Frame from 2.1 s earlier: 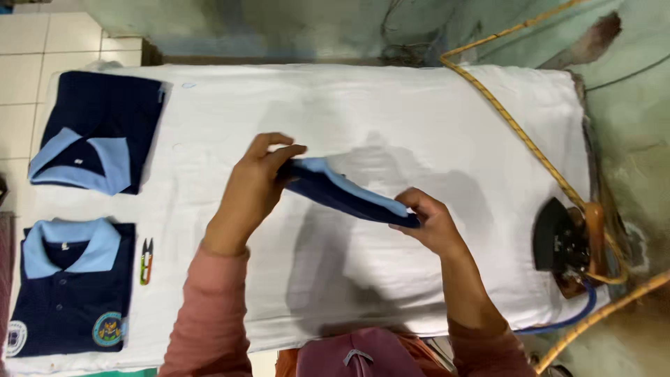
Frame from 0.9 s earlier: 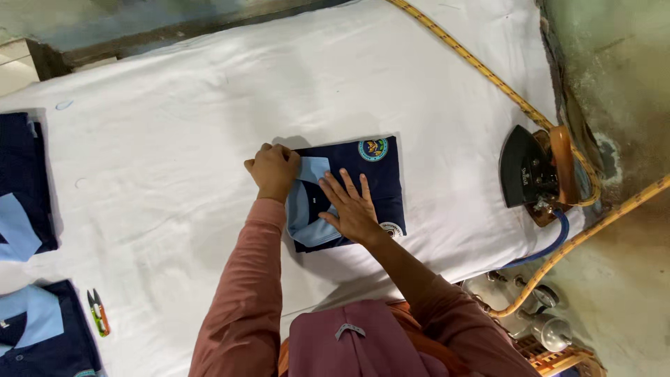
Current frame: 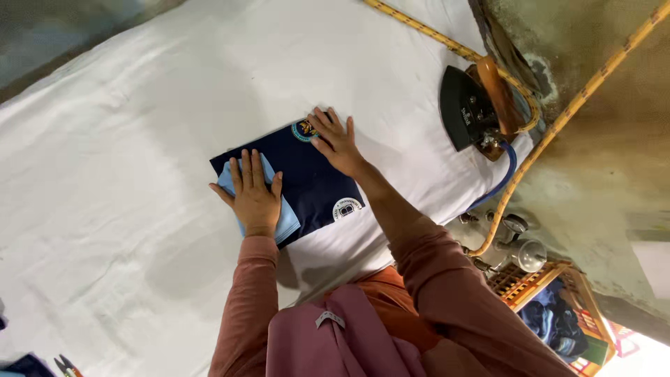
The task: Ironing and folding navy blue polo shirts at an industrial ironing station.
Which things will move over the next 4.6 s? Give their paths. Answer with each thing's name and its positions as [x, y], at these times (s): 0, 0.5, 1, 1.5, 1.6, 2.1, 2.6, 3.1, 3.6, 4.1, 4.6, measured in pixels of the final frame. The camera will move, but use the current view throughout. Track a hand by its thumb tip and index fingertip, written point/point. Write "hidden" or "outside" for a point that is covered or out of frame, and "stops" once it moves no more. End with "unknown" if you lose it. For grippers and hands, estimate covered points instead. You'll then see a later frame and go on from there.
black steam iron with wooden handle: [476, 105] [476, 105] [476, 105] [476, 105] [476, 105] [476, 105] [476, 105] [468, 101] [423, 116] [247, 184] [243, 175]
left hand: [280, 171]/[254, 150] [281, 169]/[256, 148] [207, 230]/[205, 227] [253, 245]/[247, 231] [256, 247]/[244, 237] [267, 250]/[245, 233] [268, 249]/[237, 234] stops
right hand: [312, 139]/[308, 114] [362, 201]/[355, 199] [312, 211]/[301, 199] [285, 223]/[272, 197] [284, 222]/[271, 196] [284, 222]/[272, 195] [333, 201]/[331, 174] [482, 114]/[509, 88] [430, 125]/[443, 82] [242, 177]/[226, 157] [241, 168]/[228, 155]

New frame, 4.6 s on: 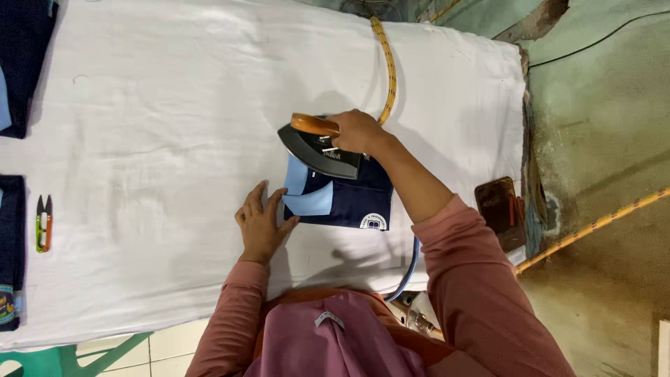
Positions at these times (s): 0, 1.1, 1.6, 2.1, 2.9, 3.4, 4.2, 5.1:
folded navy polo shirt with light blue collar: [340, 183] [340, 183] [340, 183] [340, 183] [337, 185] [287, 212] outside hidden
black steam iron with wooden handle: [321, 147] [382, 155] [382, 235] [479, 220] [484, 210] stops
left hand: [297, 218]/[283, 189] [323, 183]/[319, 159] [322, 183]/[318, 160] [278, 224]/[270, 208] [302, 219]/[282, 214] [233, 253]/[227, 236] outside outside
right hand: [331, 138]/[325, 124] [402, 149]/[400, 145] [404, 253]/[396, 240] [493, 228]/[534, 205] [334, 140]/[330, 117] [296, 167]/[294, 150] outside/[3, 206] [240, 265]/[239, 256]

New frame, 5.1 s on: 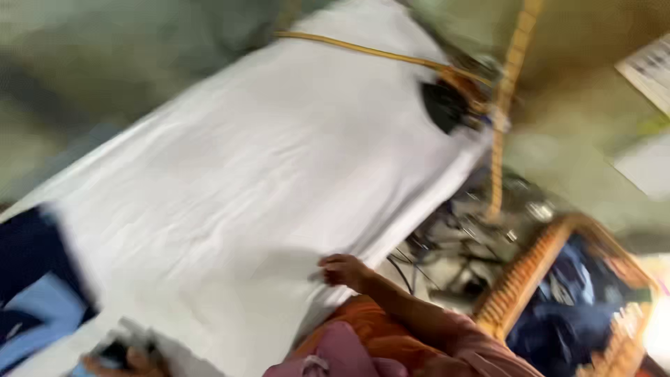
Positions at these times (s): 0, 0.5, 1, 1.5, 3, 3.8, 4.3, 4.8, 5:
long-sleeved navy polo shirt with white lettering: hidden [615, 359] [630, 348] [602, 311] [321, 215] [323, 195] [343, 253] [349, 241] [350, 238]
right hand: [327, 266]/[321, 263] [545, 295]/[545, 293] [589, 328]/[586, 330] [660, 356]/[649, 339] [343, 153]/[337, 123] [375, 161]/[379, 159] [413, 193]/[399, 178] [359, 203]/[360, 183] [375, 190]/[376, 182]

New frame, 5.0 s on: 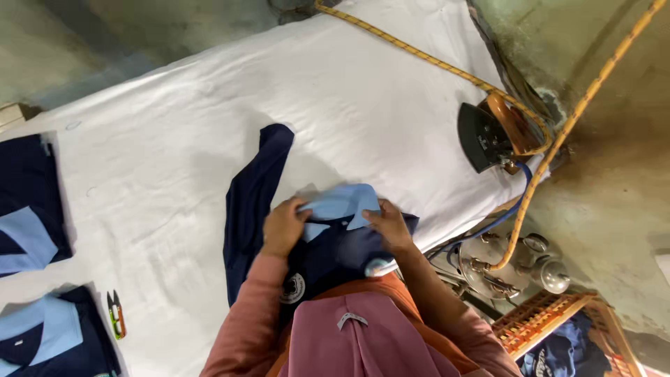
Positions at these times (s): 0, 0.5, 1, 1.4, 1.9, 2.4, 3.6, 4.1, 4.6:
long-sleeved navy polo shirt with white lettering: [325, 257] [316, 266] [315, 271] [316, 273] [317, 265] [318, 269] [313, 270] [313, 228] [245, 224]
left hand: [309, 212]/[303, 205] [321, 225]/[317, 203] [316, 201]/[318, 192] [312, 205]/[310, 197] [286, 230]/[280, 218] [283, 216]/[284, 211] [211, 306]/[182, 281] [0, 275]/[21, 248] outside
right hand: [361, 212]/[366, 202] [351, 230]/[347, 225] [362, 236]/[366, 218] [335, 218]/[332, 197] [355, 196]/[350, 191] [305, 225]/[302, 222] [425, 182]/[409, 175] [503, 98]/[504, 79] [421, 201]/[403, 190]

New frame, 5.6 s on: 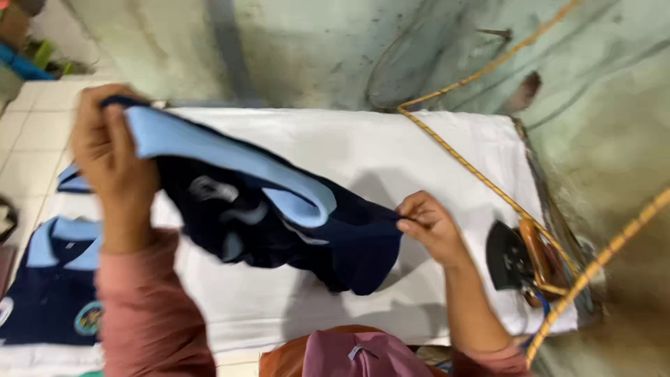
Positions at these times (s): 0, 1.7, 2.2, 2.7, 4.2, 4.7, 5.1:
long-sleeved navy polo shirt with white lettering: [277, 215] [410, 157] [459, 179] [524, 208] [309, 208] [308, 205] [320, 214]
left hand: [110, 101]/[136, 102] [174, 77]/[173, 34] unknown

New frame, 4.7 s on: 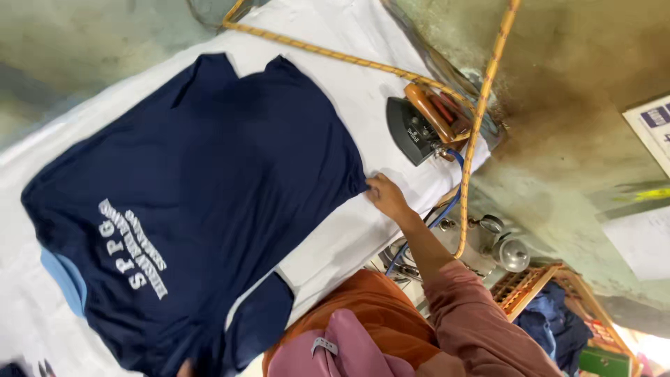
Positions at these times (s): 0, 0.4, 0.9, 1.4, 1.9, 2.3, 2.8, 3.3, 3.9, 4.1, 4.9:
long-sleeved navy polo shirt with white lettering: [199, 209] [220, 209] [229, 208] [229, 203] [226, 212] [204, 213] [205, 212] [219, 208] [218, 211] [214, 201] [215, 195]
right hand: [366, 194]/[362, 184] [386, 204]/[398, 207] [380, 204]/[373, 172] [347, 202]/[351, 175] [332, 182]/[340, 159] [327, 180]/[336, 157] [325, 180]/[334, 157] [329, 177]/[337, 154] [220, 80]/[236, 60] [171, 18]/[185, 1] [301, 94]/[301, 99]

